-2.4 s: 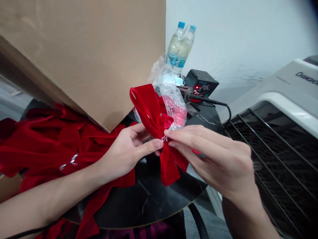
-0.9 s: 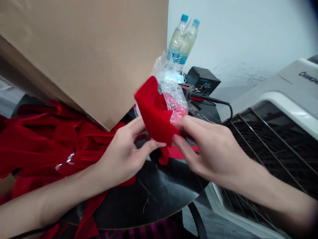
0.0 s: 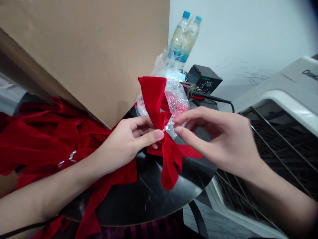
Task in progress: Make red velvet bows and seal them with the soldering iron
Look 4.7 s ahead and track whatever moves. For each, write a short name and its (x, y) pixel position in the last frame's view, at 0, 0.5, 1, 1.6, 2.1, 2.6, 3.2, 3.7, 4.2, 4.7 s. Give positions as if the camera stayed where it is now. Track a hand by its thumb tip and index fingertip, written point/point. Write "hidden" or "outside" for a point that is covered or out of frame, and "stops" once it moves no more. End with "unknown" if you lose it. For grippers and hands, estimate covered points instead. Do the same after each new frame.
red velvet bow: (164, 130) (164, 129) (167, 134) (166, 133) (160, 125) (157, 125) (165, 137) (167, 143) (165, 137) (165, 133)
short red velvet strip: (188, 152) (188, 152) (188, 152) (188, 152) (188, 152) (188, 152) (195, 148) (199, 145) (176, 148) (181, 148)
left hand: (168, 136)/(168, 131) (168, 140)/(163, 132) (170, 142)/(167, 136) (168, 138)/(168, 134) (163, 135)/(162, 126) (164, 135)/(160, 132) (169, 144)/(167, 138) (175, 157)/(172, 144) (178, 157)/(173, 142) (176, 152)/(171, 143)
right hand: (177, 133)/(174, 132) (168, 133)/(171, 145) (174, 137)/(171, 140) (177, 136)/(170, 136) (174, 136)/(168, 132) (172, 135)/(167, 127) (206, 131)/(200, 130) (206, 146)/(206, 142) (180, 159)/(178, 153) (182, 157)/(183, 150)

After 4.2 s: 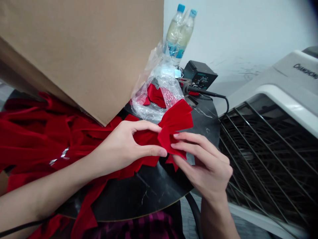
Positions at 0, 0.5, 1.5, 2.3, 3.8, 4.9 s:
short red velvet strip: (171, 142) (176, 142) (172, 144) (168, 141) (164, 131) (166, 133)
left hand: (173, 151)/(168, 136) (171, 146)/(166, 137) (165, 148)/(168, 141) (163, 140)/(164, 136) (159, 132)/(151, 129) (163, 130)/(152, 123)
right hand: (175, 153)/(173, 147) (177, 150)/(178, 143) (173, 146)/(177, 138) (171, 148)/(170, 146) (168, 137)/(170, 137) (169, 138)/(175, 145)

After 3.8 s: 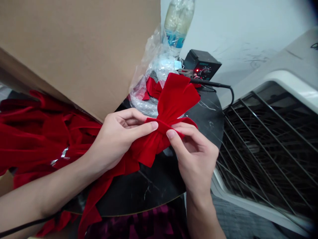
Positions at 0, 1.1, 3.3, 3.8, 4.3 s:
red velvet bow: (163, 122) (165, 126) (161, 134) stops
short red velvet strip: (165, 126) (167, 128) (168, 138) (165, 138) (164, 138)
left hand: (159, 127)/(150, 124) (163, 125)/(151, 118) (164, 134)/(151, 132) (164, 133)/(148, 128) (161, 130)/(157, 129)
right hand: (169, 132)/(171, 132) (170, 133)/(177, 140) (200, 183)/(200, 186) (163, 152)/(165, 152) (179, 153)/(165, 149)

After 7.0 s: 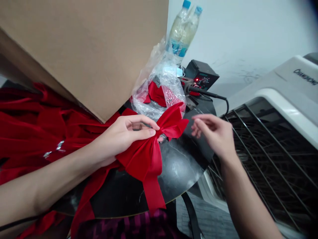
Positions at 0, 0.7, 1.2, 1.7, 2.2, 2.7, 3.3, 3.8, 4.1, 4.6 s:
red velvet bow: (157, 135) (155, 132) (152, 134) (151, 135) stops
black soldering iron: (201, 92) (239, 95) (209, 136) (193, 143) (188, 141) (186, 142) (186, 142) (192, 149) (184, 147) (181, 146)
left hand: (160, 130)/(157, 128) (156, 130)/(156, 128) (153, 131)/(154, 129) (154, 134)/(156, 131) (153, 135)/(156, 131) (153, 135)/(155, 130) (152, 136)/(155, 131) stops
right hand: (191, 121)/(191, 118) (237, 90)/(237, 92) (209, 134)/(216, 133) (187, 138)/(189, 138) (180, 140)/(185, 138) (177, 140)/(182, 137) (174, 141)/(181, 138) (181, 149)/(189, 146) (177, 145)/(180, 144) (174, 146)/(177, 144)

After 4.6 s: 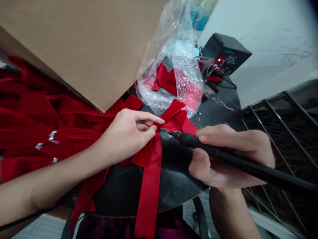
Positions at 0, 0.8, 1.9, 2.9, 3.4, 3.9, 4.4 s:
red velvet bow: (158, 129) (158, 129) (173, 151) outside hidden hidden hidden
black soldering iron: (211, 150) (210, 150) (246, 69) (227, 74) stops
red velvet bow: hidden hidden hidden (60, 139) (32, 144) hidden (155, 143)
left hand: (158, 131)/(166, 124) (160, 129)/(165, 124) (179, 154)/(181, 136) outside unknown
right hand: (191, 144)/(196, 142) (185, 146)/(192, 141) (230, 65)/(235, 67) (131, 137)/(142, 123) (35, 140)/(26, 124) unknown

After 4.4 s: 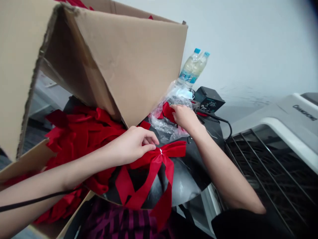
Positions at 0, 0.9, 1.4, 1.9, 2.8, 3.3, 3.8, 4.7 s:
red velvet bow: (160, 154) (162, 145) (162, 145) (162, 145) (162, 145) (162, 145) (163, 146) (177, 143)
short red velvet strip: (169, 112) (167, 118) (190, 110) (175, 119) (172, 121) (173, 126) (195, 135) (189, 156)
left hand: (157, 147)/(159, 149) (167, 118)/(163, 113) (166, 118)/(160, 106) (172, 121)/(169, 121) (168, 124)/(170, 118) (170, 127)/(173, 119) (166, 149)/(163, 143) (184, 156)/(175, 138)
right hand: (173, 114)/(168, 112) (170, 117)/(171, 115) (197, 106)/(196, 108) (176, 122)/(177, 118) (172, 127)/(172, 113) (174, 129)/(173, 129) (197, 138)/(197, 139) (192, 163)/(191, 161)

